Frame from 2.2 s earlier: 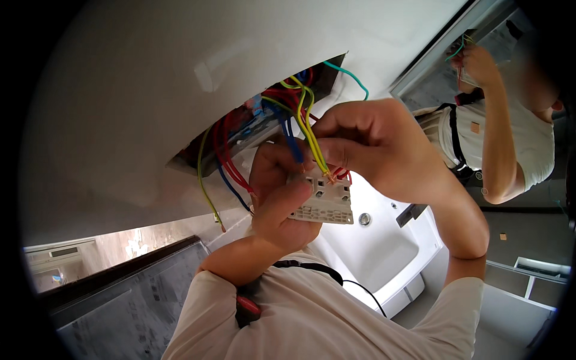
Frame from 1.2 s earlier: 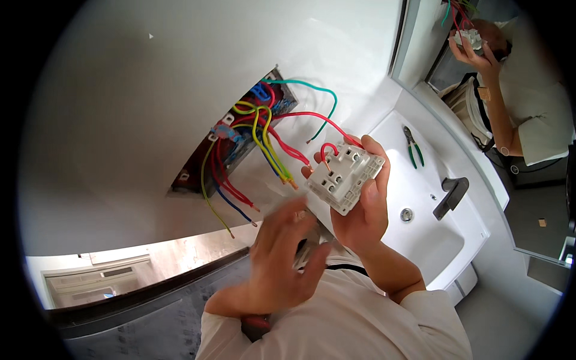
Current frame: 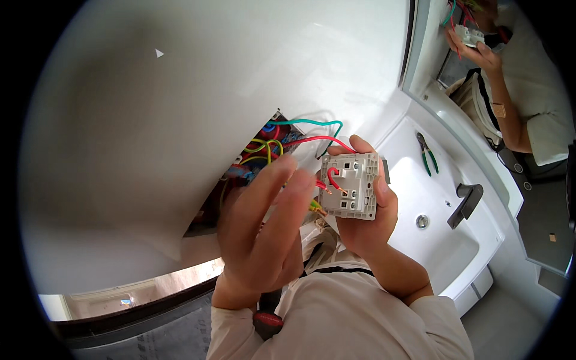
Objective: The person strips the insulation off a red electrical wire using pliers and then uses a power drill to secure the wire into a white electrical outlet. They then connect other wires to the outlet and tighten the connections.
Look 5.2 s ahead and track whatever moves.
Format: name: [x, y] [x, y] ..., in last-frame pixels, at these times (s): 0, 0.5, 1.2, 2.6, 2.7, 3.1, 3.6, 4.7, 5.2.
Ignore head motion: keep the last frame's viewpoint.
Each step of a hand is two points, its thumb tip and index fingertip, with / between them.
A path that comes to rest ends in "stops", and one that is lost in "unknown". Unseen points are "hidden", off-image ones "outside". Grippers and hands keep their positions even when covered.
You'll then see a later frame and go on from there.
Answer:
white electrical outlet: [349, 185] [349, 185] [357, 193] [350, 201] [351, 203] [353, 209] [350, 205] [341, 207] [339, 205]
pair of red wires: [319, 184] [319, 184] [279, 166] [280, 179] [279, 180] [280, 183] [272, 173] [268, 179] [268, 174]
pair of yellow-green wires: [268, 150] [273, 179] stops
left hand: [285, 206]/[300, 183] [287, 192]/[258, 180] [310, 203]/[316, 188] [307, 212]/[311, 217] [308, 212]/[312, 219] [308, 219]/[311, 217] [311, 208]/[309, 187] [298, 208]/[301, 190] [306, 205]/[300, 180]
right hand: [388, 176]/[354, 138] [386, 173]/[353, 139] [399, 180]/[365, 144] [392, 200]/[358, 145] [392, 204]/[358, 149] [381, 235]/[366, 153] [370, 235]/[369, 157] [349, 234]/[351, 166] [345, 242]/[348, 165]

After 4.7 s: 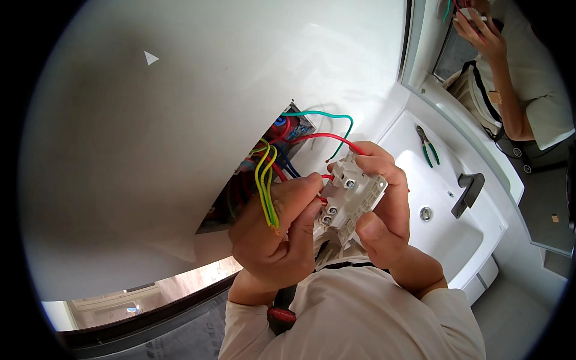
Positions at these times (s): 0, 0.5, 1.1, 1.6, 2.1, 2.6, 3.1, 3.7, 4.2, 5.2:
white electrical outlet: [353, 197] [351, 195] [344, 192] [349, 183] [347, 188] [349, 188] [348, 186] [340, 184] [344, 195] [346, 196]
pair of red wires: [280, 173] [279, 168] [313, 193] [321, 186] [271, 154] [322, 193] [289, 167] [286, 187] [286, 187] [291, 184]
left hand: [310, 201]/[313, 182] [318, 198]/[311, 172] [317, 201]/[304, 198] [314, 189]/[314, 178] [312, 195]/[319, 173] [311, 195]/[318, 178] [303, 210]/[330, 178] [302, 232]/[305, 223] [309, 237]/[325, 173] [312, 204]/[319, 160]
right hand: [362, 222]/[360, 157] [359, 230]/[356, 156] [361, 217]/[348, 144] [390, 190]/[352, 134] [385, 191]/[353, 142] [384, 196]/[359, 142] [356, 191]/[341, 145] [370, 177]/[339, 138] [369, 213]/[353, 147] [336, 299]/[324, 284]

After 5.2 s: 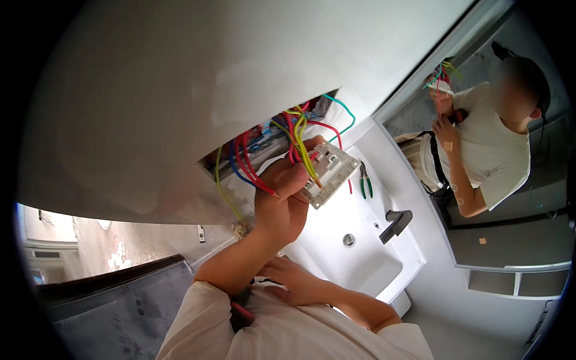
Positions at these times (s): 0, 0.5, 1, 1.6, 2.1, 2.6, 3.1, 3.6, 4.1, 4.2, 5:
white electrical outlet: [329, 174] [319, 174] [317, 174] [321, 176] [320, 175] [317, 174] [315, 173] [315, 171] [316, 166] [313, 167] [315, 185]
black and red cordless drill: [241, 312] [254, 320] [302, 299] [393, 261] [390, 241] [391, 235] [392, 240] [392, 234] [410, 198] [415, 192] [400, 244]
pair of red wires: [292, 147] [285, 157] [284, 154] [287, 153] [290, 150] [288, 151] [289, 148] [289, 149] [294, 143] [289, 143] [295, 151]
left hand: [303, 170]/[313, 141] [292, 176]/[296, 156] [294, 173]/[301, 143] [294, 176]/[301, 144] [294, 177]/[304, 157] [295, 178]/[300, 139] [297, 175]/[295, 136] [292, 177]/[293, 136] [291, 180]/[297, 139] [292, 176]/[295, 137] [282, 200]/[300, 150]
right hand: [269, 291]/[261, 272] [244, 315]/[226, 306] [301, 287]/[295, 275] [338, 295]/[338, 262] [339, 290]/[340, 264] [339, 300]/[343, 268] [339, 318]/[367, 257] [335, 318]/[372, 250] [343, 299]/[367, 227] [343, 296]/[366, 223] [358, 299]/[364, 271]

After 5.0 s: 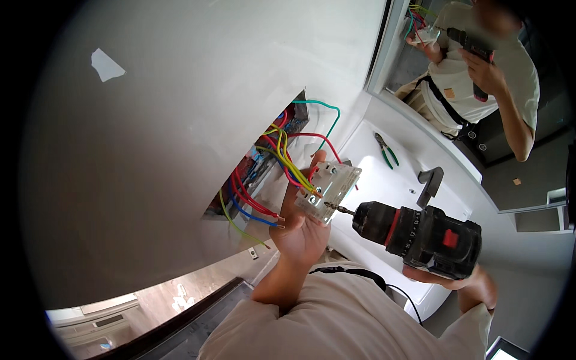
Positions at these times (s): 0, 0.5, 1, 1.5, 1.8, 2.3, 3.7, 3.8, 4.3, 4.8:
white electrical outlet: [328, 189] [330, 188] [332, 185] [332, 182] [329, 177] [327, 175] [327, 179] [327, 179] [326, 177] [329, 190]
black and red cordless drill: [423, 238] [425, 223] [424, 233] [419, 229] [416, 219] [415, 214] [411, 233] [412, 233] [415, 213] [433, 226]
left hand: [302, 218]/[303, 159] [309, 217]/[326, 137] [325, 225]/[333, 153] [329, 221]/[340, 160] [332, 217]/[336, 156] [334, 215]/[335, 156] [336, 215]/[333, 160] [335, 215]/[333, 158] [338, 220]/[338, 160] [333, 236]/[348, 169]
right hand: [407, 281]/[404, 255] [407, 271]/[410, 230] [414, 278]/[421, 231] [418, 278]/[418, 226] [419, 269]/[413, 226] [421, 268]/[415, 229] [428, 282]/[397, 213] [427, 282]/[396, 209] [431, 257]/[419, 220] [448, 283]/[418, 212]

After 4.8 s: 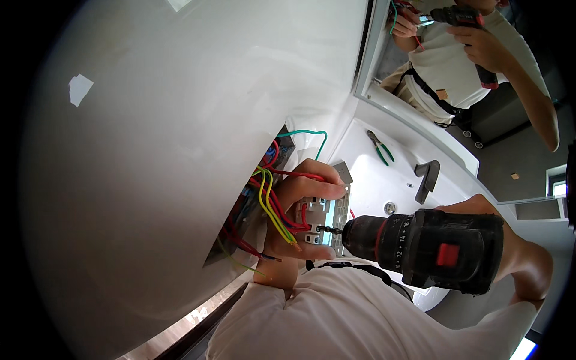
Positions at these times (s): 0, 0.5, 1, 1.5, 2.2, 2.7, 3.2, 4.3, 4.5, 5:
white electrical outlet: [325, 217] [318, 220] [315, 224] [315, 240] [315, 235] [315, 232] [313, 229] [311, 218] stops
black and red cordless drill: [429, 247] [441, 235] [423, 225] [423, 233] [410, 244] [407, 247] [410, 246] [298, 330] [294, 358] [300, 331]
left hand: [334, 260]/[343, 195] [289, 240]/[299, 177] [305, 266]/[311, 189] [277, 249]/[304, 202] [296, 234]/[294, 203] [310, 219]/[294, 203] [318, 224]/[296, 203] [318, 316]/[333, 313] [357, 305]/[375, 304] [287, 273]/[290, 268]
right hand: [444, 300]/[415, 234] [450, 286]/[439, 223] [422, 269]/[417, 236] [419, 272]/[412, 230] [416, 283]/[394, 237] [411, 275]/[379, 226] [413, 273]/[378, 222] [316, 331]/[292, 330] outside [324, 247]/[329, 218]

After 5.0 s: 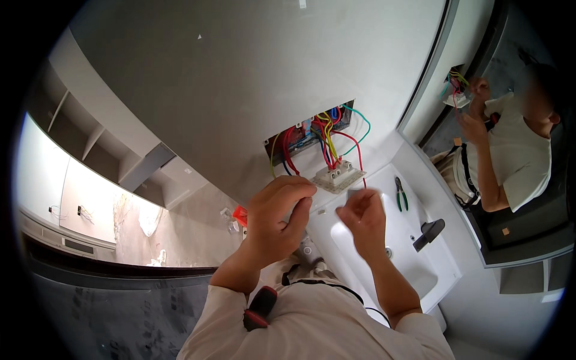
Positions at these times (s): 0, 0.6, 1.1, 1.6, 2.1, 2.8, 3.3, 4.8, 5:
white electrical outlet: [338, 177] [351, 171] [365, 157] [360, 161] [365, 159] [358, 158] [358, 159] [353, 165] [353, 168]
pair of blue wires: [323, 151] [323, 151] [325, 147] [328, 145] [338, 162] [323, 140] [322, 138] [328, 146] [326, 146]
left hand: [306, 199]/[313, 190] [312, 173]/[316, 163] [320, 167]/[324, 151] [316, 170]/[334, 157] [330, 168]/[337, 156] [326, 173]/[333, 161] [327, 163]/[334, 157] [326, 157]/[339, 150] [324, 158]/[338, 151]
right hand: [332, 217]/[345, 200] [353, 183]/[360, 150] [373, 167]/[377, 135] [377, 166]/[367, 139] [372, 174]/[371, 142] [368, 178]/[370, 141] [350, 181]/[368, 147] [347, 185]/[374, 155] [338, 187]/[373, 155]

